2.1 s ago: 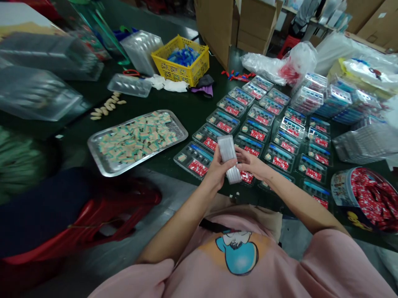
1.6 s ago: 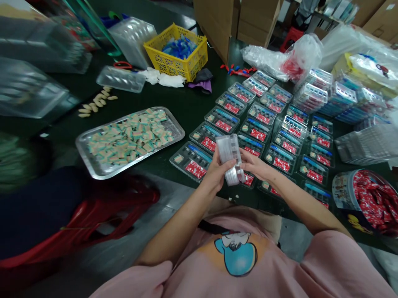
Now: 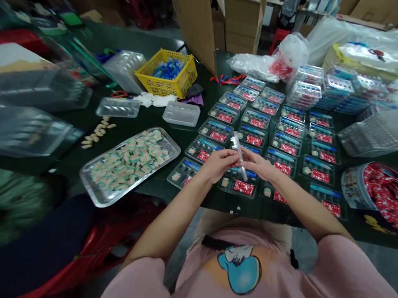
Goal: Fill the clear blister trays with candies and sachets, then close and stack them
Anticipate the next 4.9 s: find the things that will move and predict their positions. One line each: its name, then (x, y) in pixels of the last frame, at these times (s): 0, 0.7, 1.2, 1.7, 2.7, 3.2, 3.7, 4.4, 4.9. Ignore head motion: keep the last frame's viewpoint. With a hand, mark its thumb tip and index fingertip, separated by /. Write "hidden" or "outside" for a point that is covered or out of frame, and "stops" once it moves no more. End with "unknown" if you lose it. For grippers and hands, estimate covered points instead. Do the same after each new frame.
clear plastic lid: (239, 156) (236, 159) (256, 122) (249, 133) stops
clear plastic lid: hidden hidden (209, 141) (203, 146) (221, 159) (244, 141) (241, 156) stops
left hand: (241, 157)/(239, 158) (239, 158)/(236, 160) (198, 144)/(195, 149) (194, 149)/(190, 154) (223, 159)/(221, 162) (219, 171)/(219, 172) (223, 181)/(223, 180) (176, 119)/(174, 123) (173, 114)/(173, 117)
right hand: (239, 165)/(233, 149) (238, 166)/(229, 155) (255, 140)/(257, 120) (252, 142)/(249, 126) (221, 171)/(219, 149) (243, 164)/(242, 141) (245, 169)/(242, 151) (211, 132)/(210, 118) (185, 125)/(184, 105)

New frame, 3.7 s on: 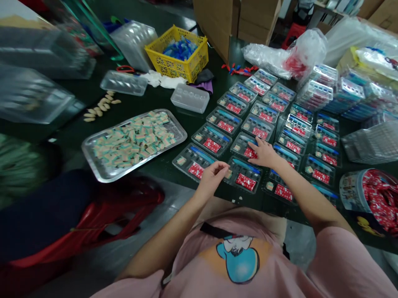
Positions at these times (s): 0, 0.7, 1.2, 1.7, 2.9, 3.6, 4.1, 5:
stack of clear plastic lids: (190, 99) (190, 99) (187, 95) (201, 125) (200, 159) (207, 149) (210, 150) (211, 148)
clear plastic lid: hidden hidden hidden hidden (264, 166) (263, 165) (253, 167) (244, 178)
left hand: (229, 169)/(229, 168) (184, 102)/(182, 106) (181, 97)/(181, 100) (203, 124)/(199, 112) (184, 160)/(194, 146) (197, 146)/(206, 141) (201, 151)/(190, 138) (250, 185)/(246, 187)
right hand: (249, 161)/(248, 143) (220, 119)/(220, 106) (192, 110)/(193, 89) unknown

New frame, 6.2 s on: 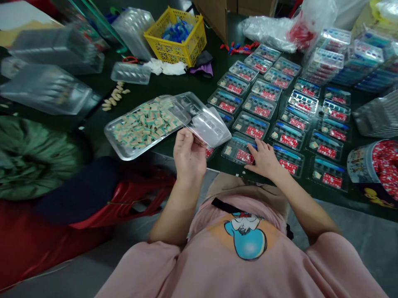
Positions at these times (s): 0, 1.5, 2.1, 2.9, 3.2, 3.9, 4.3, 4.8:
stack of clear plastic lids: (210, 127) (210, 127) (210, 127) (211, 126) (209, 127) (218, 122) (231, 135) (240, 136)
clear plastic lid: (190, 114) (271, 114) (281, 158) (283, 158) stops
left hand: (189, 130)/(191, 137) (271, 135)/(265, 141) (271, 146)/(271, 139) (238, 140)/(234, 126) (191, 124)/(191, 126) (203, 119)/(202, 112) (235, 132)/(226, 115) (250, 133)/(241, 116)
right hand: (247, 166)/(248, 145) (277, 142)/(286, 116) (290, 175)/(292, 150) (276, 161)/(277, 139) (208, 146)/(217, 118) (216, 135)/(226, 112) (235, 143)/(236, 123) (249, 144)/(248, 124)

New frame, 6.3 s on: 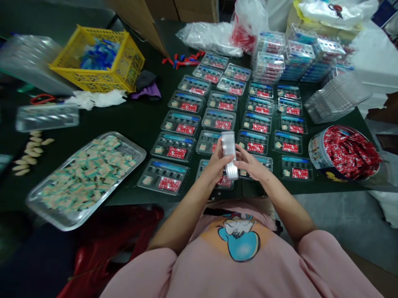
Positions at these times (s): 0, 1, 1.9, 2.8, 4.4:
stack of clear plastic lids: (229, 155) (211, 140) (221, 143) (226, 147) (178, 146)
clear plastic lid: hidden (257, 130) (251, 140) stops
left hand: (234, 156)/(225, 137) (209, 138)/(212, 129) (224, 140)/(221, 130) (229, 149)/(221, 130) (181, 146)/(171, 138)
right hand: (232, 162)/(233, 142) (257, 151)/(256, 126) (243, 149)/(241, 129) (231, 154)/(226, 135) (231, 139)/(228, 137)

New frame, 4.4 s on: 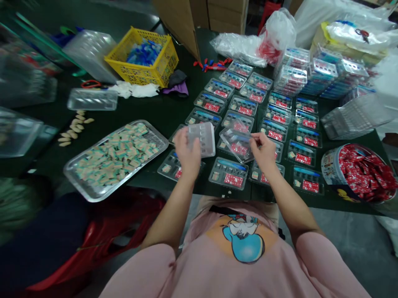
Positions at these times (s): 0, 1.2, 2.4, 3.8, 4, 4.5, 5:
clear plastic lid: (237, 141) (240, 154) (276, 123) (272, 130) stops
clear plastic lid: hidden hidden (248, 119) (260, 117) (257, 114) (276, 112) (275, 112)
left hand: (206, 140)/(197, 132) (246, 154)/(242, 158) (241, 124)/(237, 131) (259, 125)/(257, 128) (257, 128)/(256, 129) (239, 129)/(237, 128) (212, 121)/(208, 120)
right hand: (252, 140)/(249, 138) (244, 158)/(241, 153) (273, 137)/(278, 117) (257, 138)/(258, 114) (260, 134)/(262, 111) (276, 121)/(275, 105) (276, 122)/(273, 110)

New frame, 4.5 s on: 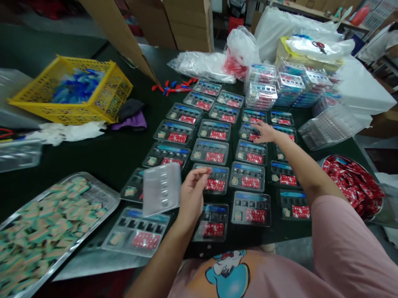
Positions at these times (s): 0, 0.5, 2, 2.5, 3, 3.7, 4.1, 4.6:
stack of clear plastic lids: (162, 189) (162, 189) (190, 199) (204, 203) (207, 201) (212, 176) (210, 161) (206, 159)
clear plastic lid: hidden hidden hidden hidden hidden (234, 169) (249, 147) (254, 111)
left hand: (207, 175)/(206, 172) (168, 177)/(163, 176) (179, 203)/(191, 174) unknown
right hand: (255, 142)/(251, 125) (255, 143)/(250, 130) (194, 201)/(196, 179) (204, 218)/(203, 184) unknown

